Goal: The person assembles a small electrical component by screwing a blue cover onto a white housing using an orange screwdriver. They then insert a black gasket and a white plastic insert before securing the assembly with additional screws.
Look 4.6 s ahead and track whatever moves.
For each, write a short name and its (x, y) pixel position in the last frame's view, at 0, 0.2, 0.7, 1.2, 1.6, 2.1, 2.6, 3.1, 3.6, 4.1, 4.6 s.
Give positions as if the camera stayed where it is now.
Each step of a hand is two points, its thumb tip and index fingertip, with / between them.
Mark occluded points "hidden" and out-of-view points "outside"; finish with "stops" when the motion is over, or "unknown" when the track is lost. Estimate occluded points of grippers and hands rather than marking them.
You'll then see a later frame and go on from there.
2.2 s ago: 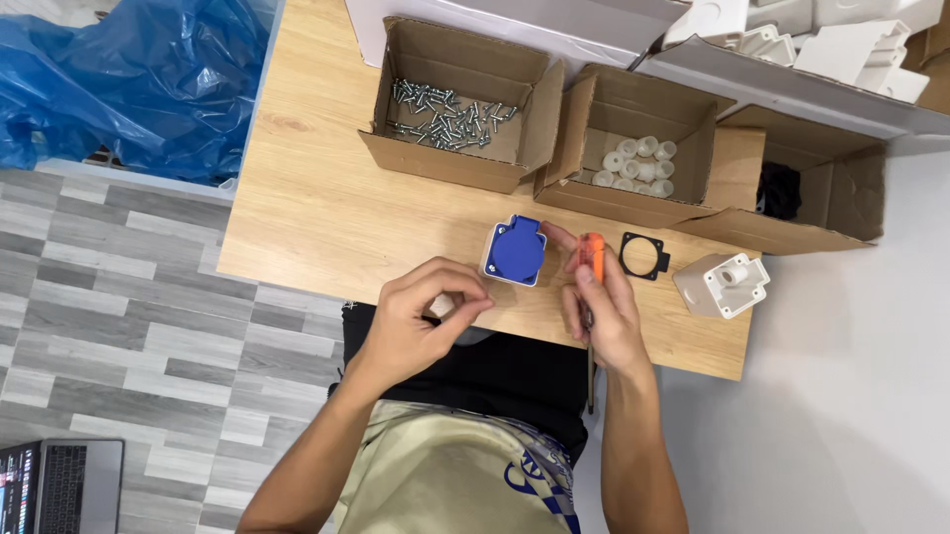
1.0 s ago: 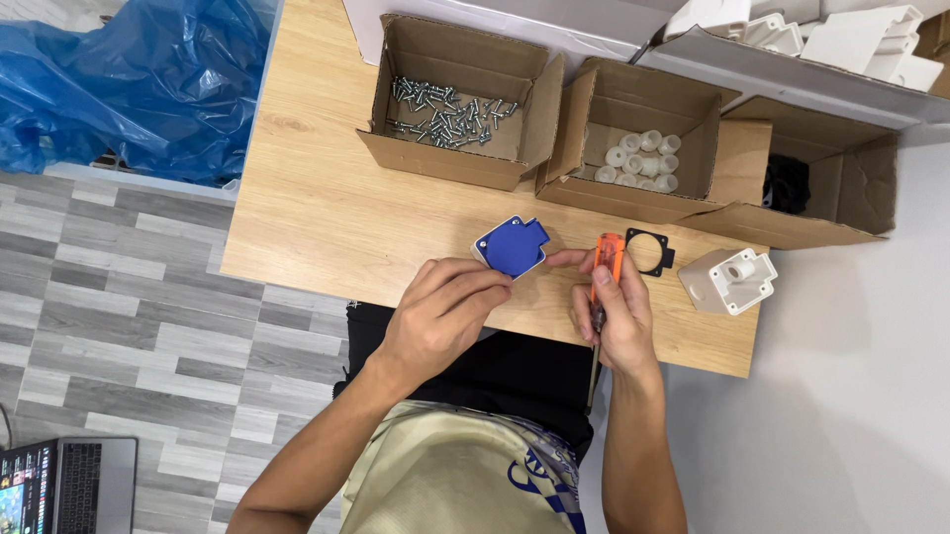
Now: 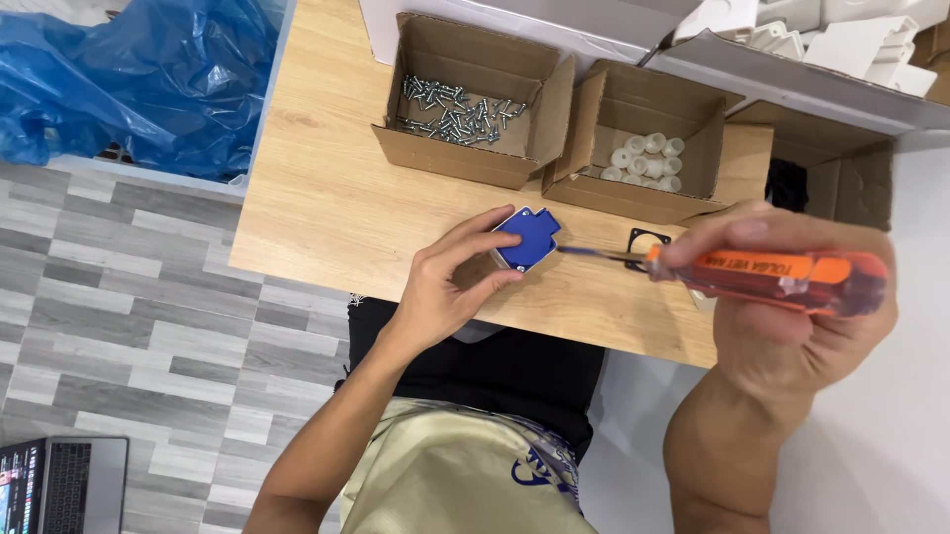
orange-handled screwdriver: (712, 270) (693, 275) (672, 258) (653, 263) (619, 254) (620, 248) (609, 254) (606, 267) (608, 260) (617, 256) (610, 279)
right hand: (781, 327)/(739, 230) (774, 330)/(740, 227) (739, 299)/(706, 208) (709, 304)/(673, 221) (654, 295)/(696, 194) (599, 267)/(656, 224) (634, 275)/(662, 241) (657, 260)/(654, 269) (683, 274)/(675, 228) (616, 294)/(672, 222) (643, 333)/(658, 253)

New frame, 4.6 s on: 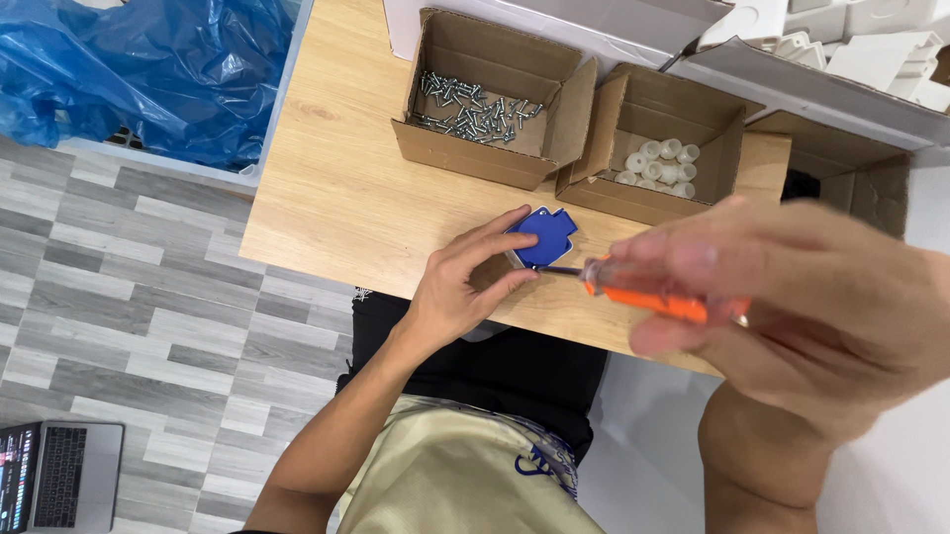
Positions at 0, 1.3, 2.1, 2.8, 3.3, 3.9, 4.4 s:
orange-handled screwdriver: (635, 283) (641, 276) (646, 251) (640, 257) (639, 260) (632, 267) (635, 273)
right hand: (665, 338)/(688, 259) (623, 311)/(686, 287) (614, 260)/(722, 238) (681, 284)/(742, 230) (656, 283)/(700, 248) (604, 265)/(689, 252) (578, 297)/(673, 240)

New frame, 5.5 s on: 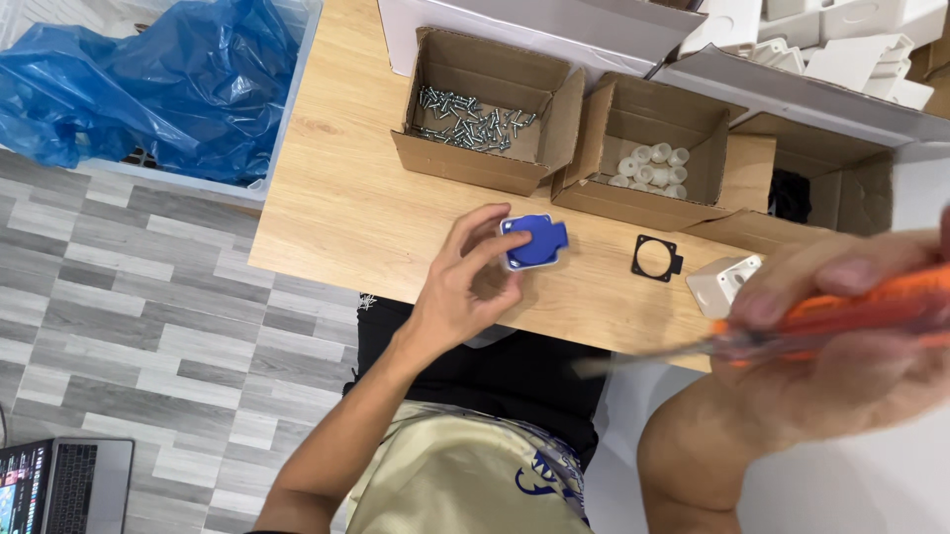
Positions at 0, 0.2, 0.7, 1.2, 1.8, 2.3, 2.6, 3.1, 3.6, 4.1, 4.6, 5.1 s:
orange-handled screwdriver: (787, 331) (691, 311) (624, 320) (626, 319) (627, 314) (626, 310) (627, 309) (625, 309) (626, 311) (643, 302) (714, 272) (669, 244)
small silver screw: (512, 263) (495, 252) stops
left hand: (520, 277)/(526, 237) (493, 261)/(512, 224) (498, 153)/(513, 140) (484, 135)/(506, 146) (492, 201)/(499, 195) (525, 253)/(530, 250) (534, 259)/(537, 252) (525, 262)/(533, 261) (524, 257)/(532, 264) (526, 263)/(533, 267) (526, 264)/(521, 237) (526, 266)/(523, 237)
right hand: (776, 314)/(824, 239) (732, 251)/(704, 201) (625, 267)/(608, 239) (624, 267)/(609, 239) (625, 265)/(610, 233) (625, 264)/(609, 233) (625, 264)/(610, 232) (627, 264)/(612, 233) (626, 266)/(612, 234) (681, 265)/(650, 240) (849, 336)/(766, 261) (771, 271)/(762, 202)

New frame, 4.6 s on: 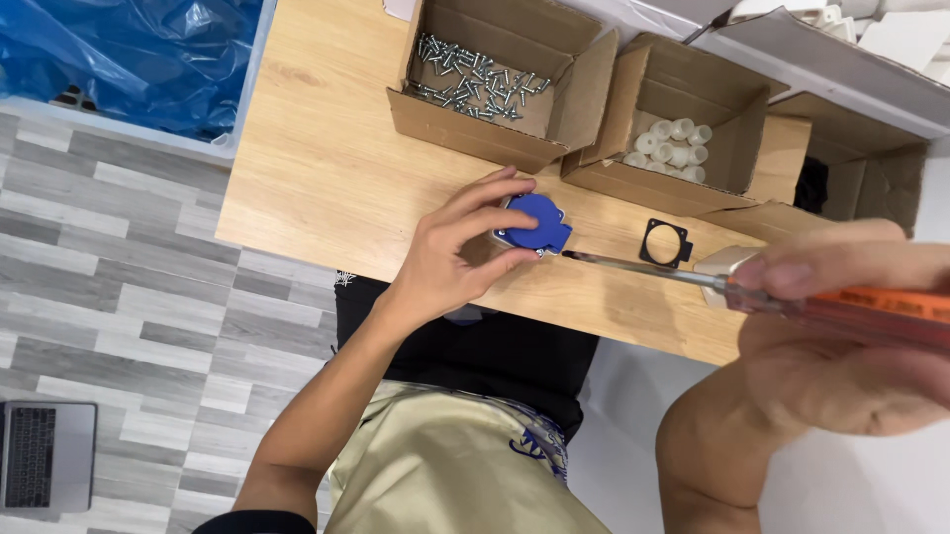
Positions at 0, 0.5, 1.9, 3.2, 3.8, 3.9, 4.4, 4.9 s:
orange-handled screwdriver: (772, 294) (731, 263) (687, 243) (688, 245) (671, 243) (673, 246) (667, 228) (688, 233)
right hand: outside/(830, 283) (871, 315)/(855, 223) (803, 244)/(790, 188) (778, 228)/(811, 300) (763, 229)/(784, 191) (733, 234)/(747, 233) (781, 236)/(780, 153) (794, 250)/(778, 211)

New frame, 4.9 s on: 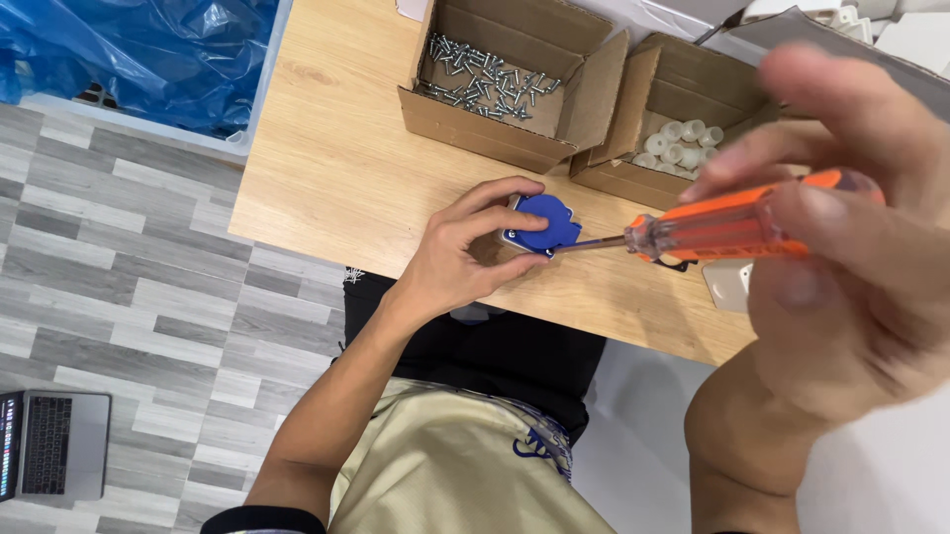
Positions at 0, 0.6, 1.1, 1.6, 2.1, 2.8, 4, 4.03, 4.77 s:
orange-handled screwdriver: (698, 230) (693, 238) (686, 244) (687, 256) (706, 254) (684, 245) (682, 246) (684, 245) (676, 239)
right hand: (805, 247)/(789, 208) (769, 264)/(783, 205) (674, 275)/(774, 218) (661, 283)/(760, 250) (707, 265)/(842, 236) (700, 286)/(786, 218) (616, 262)/(747, 234) (633, 262)/(750, 227) (677, 271)/(791, 204)

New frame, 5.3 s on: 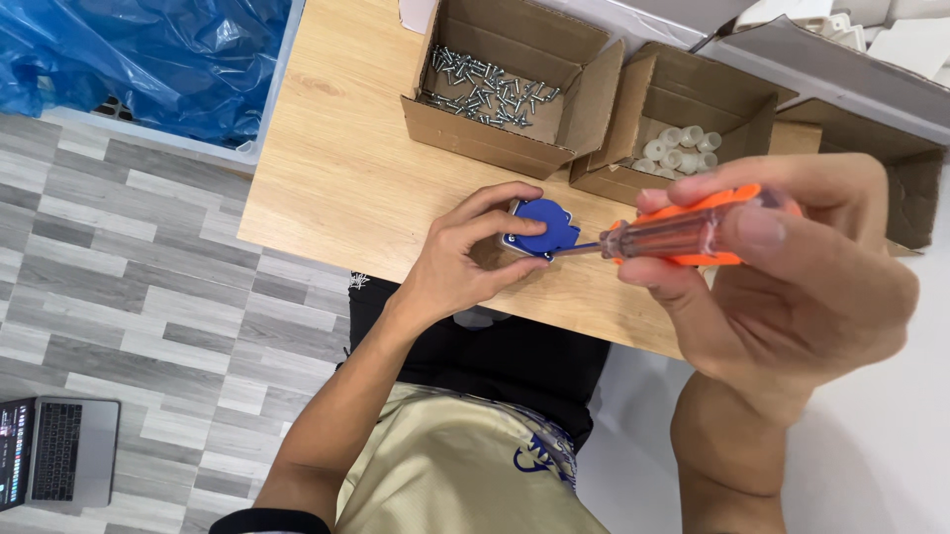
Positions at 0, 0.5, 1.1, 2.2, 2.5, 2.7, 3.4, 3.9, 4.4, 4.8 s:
white socket housing with blue cover: (540, 228) (540, 229) (537, 252) (570, 281) (572, 293) (576, 291) (622, 304) (639, 282) (604, 269) (522, 230)
orange-handled screwdriver: (662, 237) (881, 414) (633, 314) (625, 325) (628, 329) (628, 328) (648, 342) (652, 338) (641, 328) (635, 335)
small silver screw: (548, 255) (549, 254) (541, 282) hidden hidden hidden hidden hidden hidden hidden
left hand: (547, 264)/(543, 230) (543, 260)/(543, 229) (552, 306)/(555, 207) (553, 323)/(565, 235) (552, 326)/(576, 252) (556, 319)/(577, 259) (630, 296)/(633, 273) (677, 317)/(689, 246) (586, 314)/(625, 219) (531, 291)/(521, 154)
right hand: (618, 258)/(739, 226) (918, 394)/(913, 383) (644, 266)/(638, 222) (563, 334)/(606, 240) (564, 346)/(611, 247) (563, 351)/(616, 240) (643, 317)/(612, 250) (667, 285)/(621, 273) (649, 301)/(624, 237) (626, 312)/(598, 260)

